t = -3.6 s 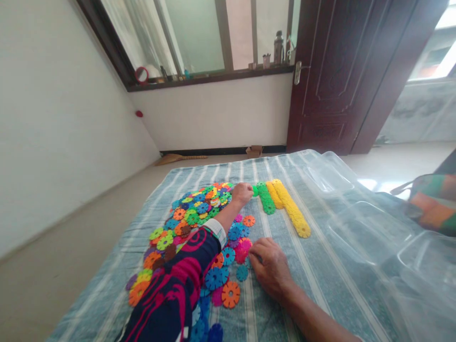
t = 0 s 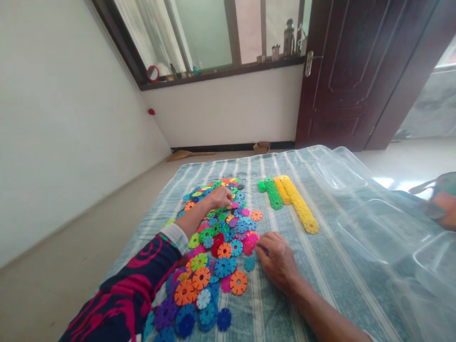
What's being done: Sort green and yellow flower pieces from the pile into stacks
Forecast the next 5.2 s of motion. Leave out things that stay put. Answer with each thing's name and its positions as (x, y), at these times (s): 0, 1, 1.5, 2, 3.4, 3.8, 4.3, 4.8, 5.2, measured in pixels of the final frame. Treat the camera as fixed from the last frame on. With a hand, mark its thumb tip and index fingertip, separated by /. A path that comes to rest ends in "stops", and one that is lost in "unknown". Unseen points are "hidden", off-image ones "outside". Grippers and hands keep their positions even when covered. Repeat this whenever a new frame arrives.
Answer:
small green flower piece: hidden (223, 211) (257, 190) (263, 187) stops
left hand: (229, 204)/(231, 205) (221, 216)/(221, 216) (253, 192)/(255, 192) (259, 189)/(261, 187) (227, 222)/(223, 226) (220, 229)/(222, 230) (216, 232)/(221, 229) (214, 236)/(221, 229) (207, 235)/(213, 231)

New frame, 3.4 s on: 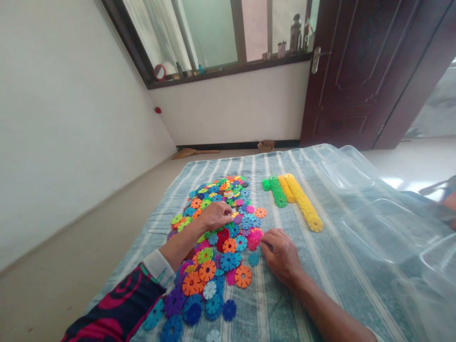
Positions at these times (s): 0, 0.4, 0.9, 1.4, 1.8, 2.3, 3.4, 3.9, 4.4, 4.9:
large green flower piece: hidden hidden hidden hidden hidden (211, 220) (281, 202) stops
left hand: (231, 218)/(228, 222) (224, 225)/(227, 225) (221, 228)/(226, 225) (219, 231)/(225, 225) (213, 230)/(218, 226) (208, 218)/(213, 219) (276, 201)/(278, 200) (241, 204)/(244, 208) (220, 207)/(216, 212) (236, 223)/(235, 233)

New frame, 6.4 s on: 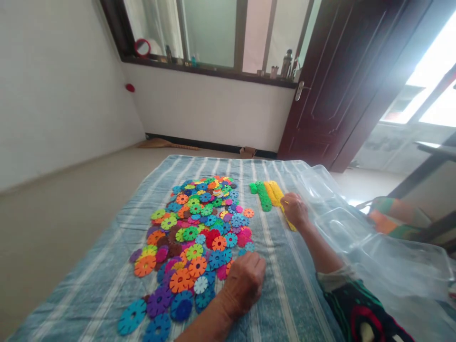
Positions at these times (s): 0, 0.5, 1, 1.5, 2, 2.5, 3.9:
small yellow flower piece: hidden hidden hidden (229, 220) (229, 220) (231, 218) (278, 203)
right hand: (283, 202)/(279, 206) (279, 201)/(277, 207) (261, 208)/(258, 211) (239, 232)/(238, 228) (235, 229)/(236, 231) (234, 220)/(237, 228) (279, 200)/(278, 205)

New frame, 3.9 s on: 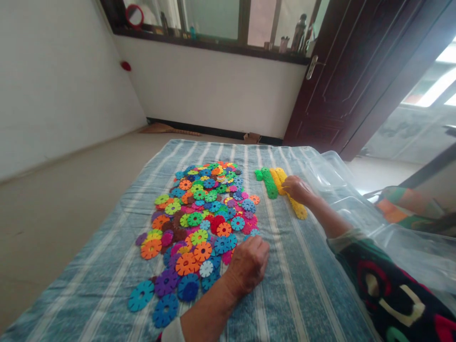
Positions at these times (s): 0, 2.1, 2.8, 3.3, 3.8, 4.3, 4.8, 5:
handful of multicolored flower pieces: (190, 269) (190, 269) (200, 271) (200, 238) (185, 237) (181, 235) hidden hidden
right hand: (284, 188)/(283, 192) (205, 235)/(207, 243) (239, 264)/(235, 245) (222, 237)/(219, 234) (201, 255)/(197, 244) (196, 240)/(201, 240) (200, 235)/(203, 235) (218, 216)/(218, 219)

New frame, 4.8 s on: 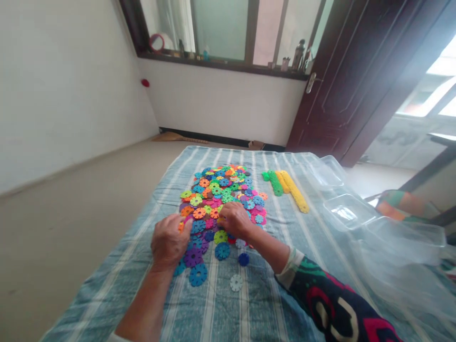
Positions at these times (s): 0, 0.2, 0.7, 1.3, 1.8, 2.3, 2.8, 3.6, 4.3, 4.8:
small yellow flower piece: hidden (234, 205) (287, 186) (290, 190) (288, 194) stops
large yellow flower piece: hidden hidden hidden hidden (187, 242) (187, 242) (187, 242) (203, 230) (304, 204) (306, 207)
left hand: (190, 220)/(187, 221) (193, 222)/(188, 221) (198, 223)/(194, 219) (191, 224)/(193, 218) (183, 223)/(186, 218) (182, 224)/(185, 221) (183, 227)/(185, 227) (200, 231)/(200, 230) (199, 223)/(199, 223) (192, 224)/(193, 225)
right hand: (218, 222)/(220, 222) (233, 206)/(233, 208) (288, 186)/(285, 188) (291, 188)/(288, 189) (230, 219)/(227, 219) (214, 243)/(213, 235) (203, 251)/(204, 241) (210, 228)/(210, 232) (305, 202)/(303, 208) (308, 205)/(303, 205)

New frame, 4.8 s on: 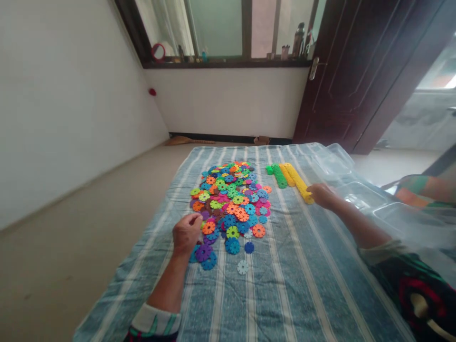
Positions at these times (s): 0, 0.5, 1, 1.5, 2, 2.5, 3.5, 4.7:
small yellow flower piece: hidden hidden hidden hidden hidden hidden (243, 188) (268, 201)
left hand: (200, 218)/(202, 218) (198, 221)/(200, 223) (214, 221)/(216, 218) (240, 212)/(238, 204) (229, 205)/(229, 204) (239, 207)/(241, 206) (242, 196)/(243, 192) (246, 201)/(246, 204)
right hand: (312, 196)/(307, 196) (271, 221)/(269, 222) (260, 222)/(259, 222) (262, 220)/(259, 221) (263, 218)/(260, 221) (262, 216)/(260, 220) (271, 208)/(267, 207) (274, 199)/(270, 205)

